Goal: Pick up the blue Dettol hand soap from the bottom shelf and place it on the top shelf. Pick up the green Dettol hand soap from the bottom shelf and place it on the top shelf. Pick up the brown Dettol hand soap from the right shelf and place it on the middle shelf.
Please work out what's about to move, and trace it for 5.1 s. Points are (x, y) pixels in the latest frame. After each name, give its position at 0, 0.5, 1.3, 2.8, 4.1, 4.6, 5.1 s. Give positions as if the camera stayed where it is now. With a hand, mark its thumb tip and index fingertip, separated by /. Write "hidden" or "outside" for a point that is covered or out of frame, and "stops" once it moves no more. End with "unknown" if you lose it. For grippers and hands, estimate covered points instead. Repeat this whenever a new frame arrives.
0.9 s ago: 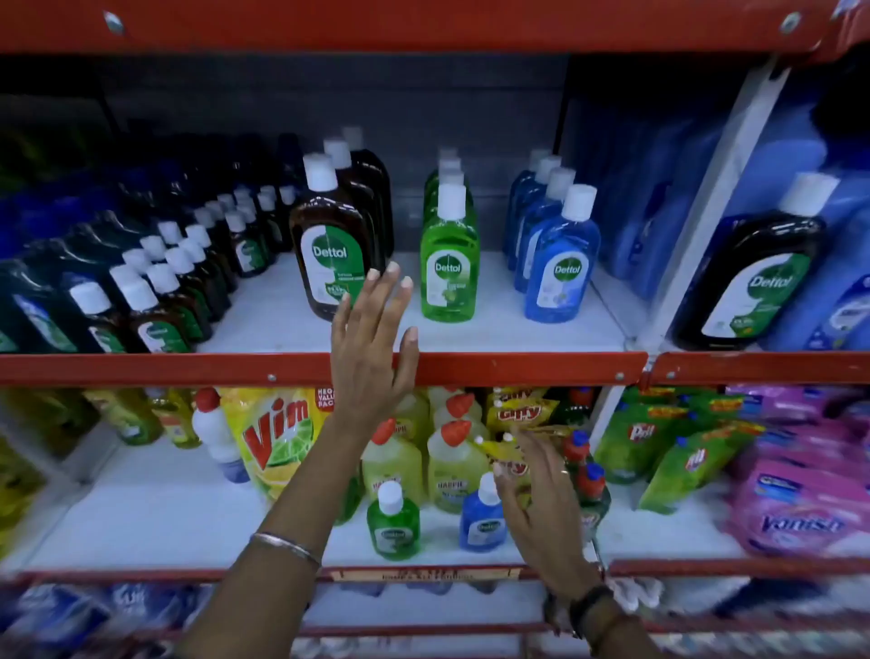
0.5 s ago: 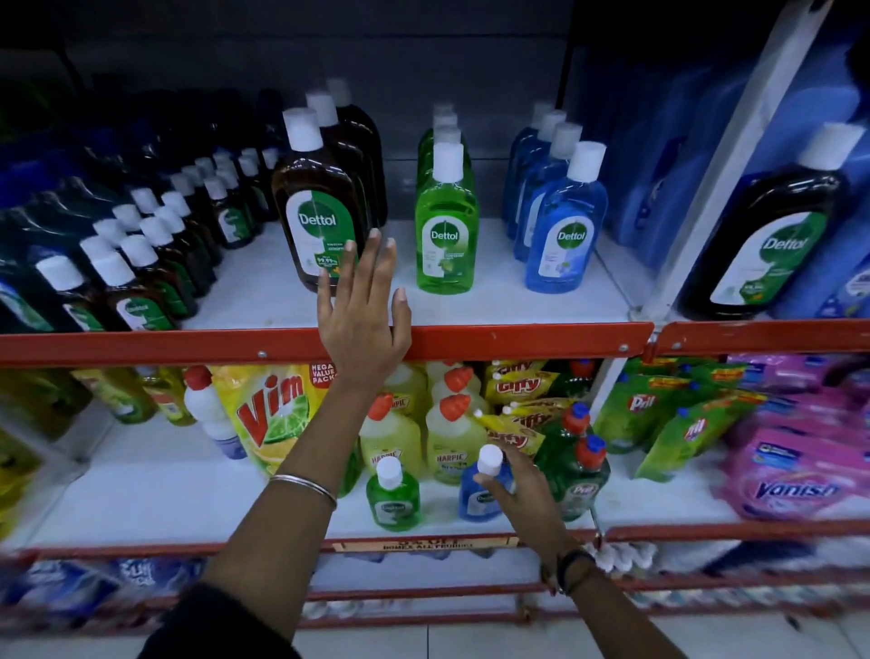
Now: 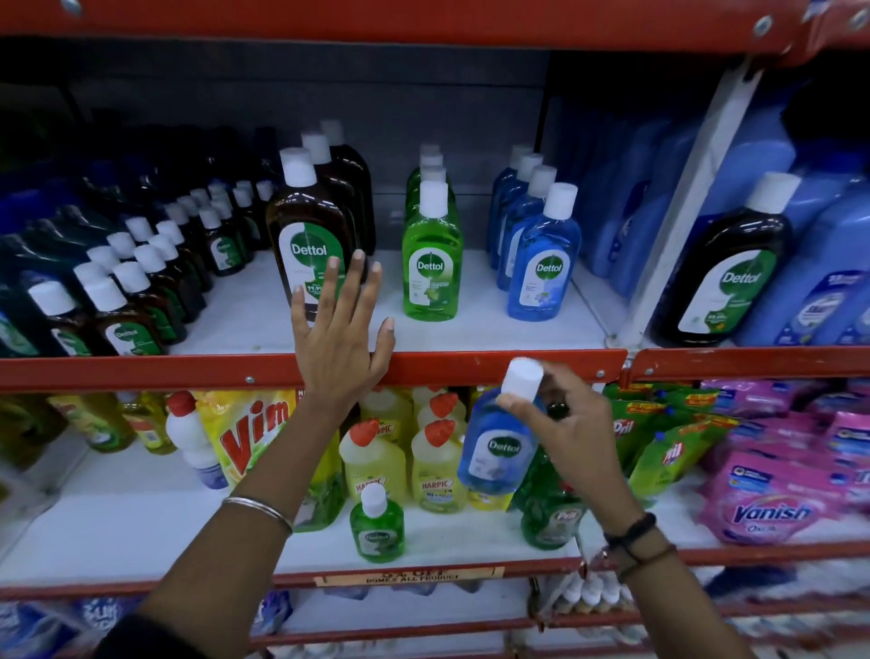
blue Dettol bottle: (500, 438) (561, 273) (556, 285) stops
green Dettol bottle: (377, 527) (377, 527) (377, 527) (443, 267) (436, 286) stops
large brown Dettol bottle: (725, 273) (725, 273) (725, 273) (725, 273) (729, 268) (759, 262) (572, 231)
left hand: (384, 315)/(368, 261) (381, 316)/(368, 264) (357, 320)/(342, 270) (351, 322)/(339, 275) (349, 328)/(337, 278) (348, 332)/(340, 284) (262, 315)/(240, 267)
right hand: (499, 399)/(514, 369) (580, 205)/(581, 190) (526, 322)/(544, 291) (445, 204)/(463, 181) (667, 283)/(795, 261) (686, 266)/(834, 244) (493, 237)/(652, 182)

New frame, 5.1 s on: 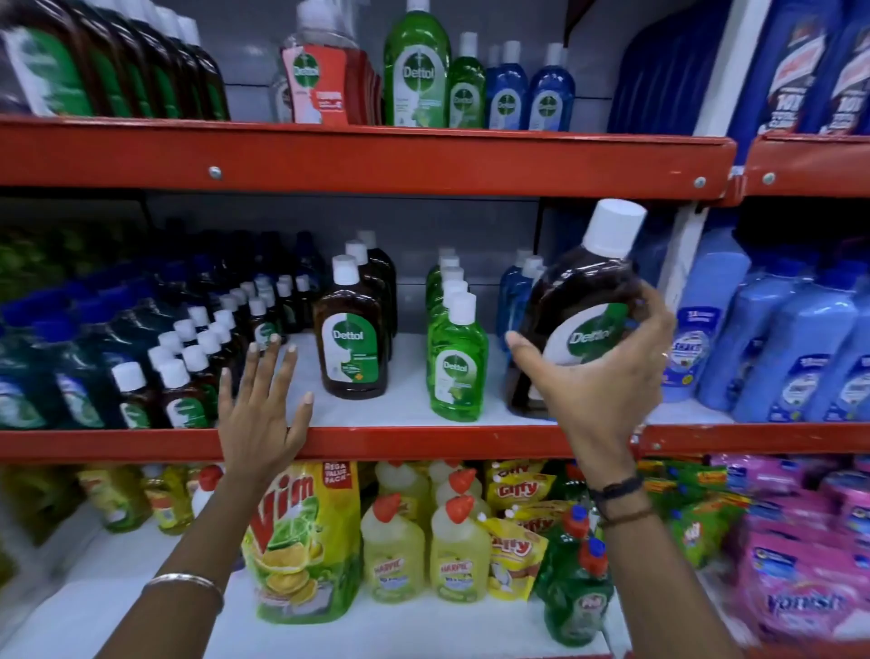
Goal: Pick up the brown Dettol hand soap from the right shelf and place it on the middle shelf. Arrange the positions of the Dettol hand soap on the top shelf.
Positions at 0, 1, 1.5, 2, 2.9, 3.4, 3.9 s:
large brown Dettol bottle: (578, 323) (356, 357) (349, 357) stops
left hand: (307, 391)/(290, 349) (302, 394)/(295, 350) (276, 356)/(304, 339) (267, 358)/(300, 336) (412, 351)/(438, 331) (425, 361)/(442, 340) (539, 344)/(549, 333)
right hand: (516, 328)/(637, 287) (333, 351)/(408, 323) (414, 353)/(391, 349) (410, 355)/(386, 349) (520, 365)/(485, 348) (543, 366)/(505, 349) (654, 369)/(601, 345)

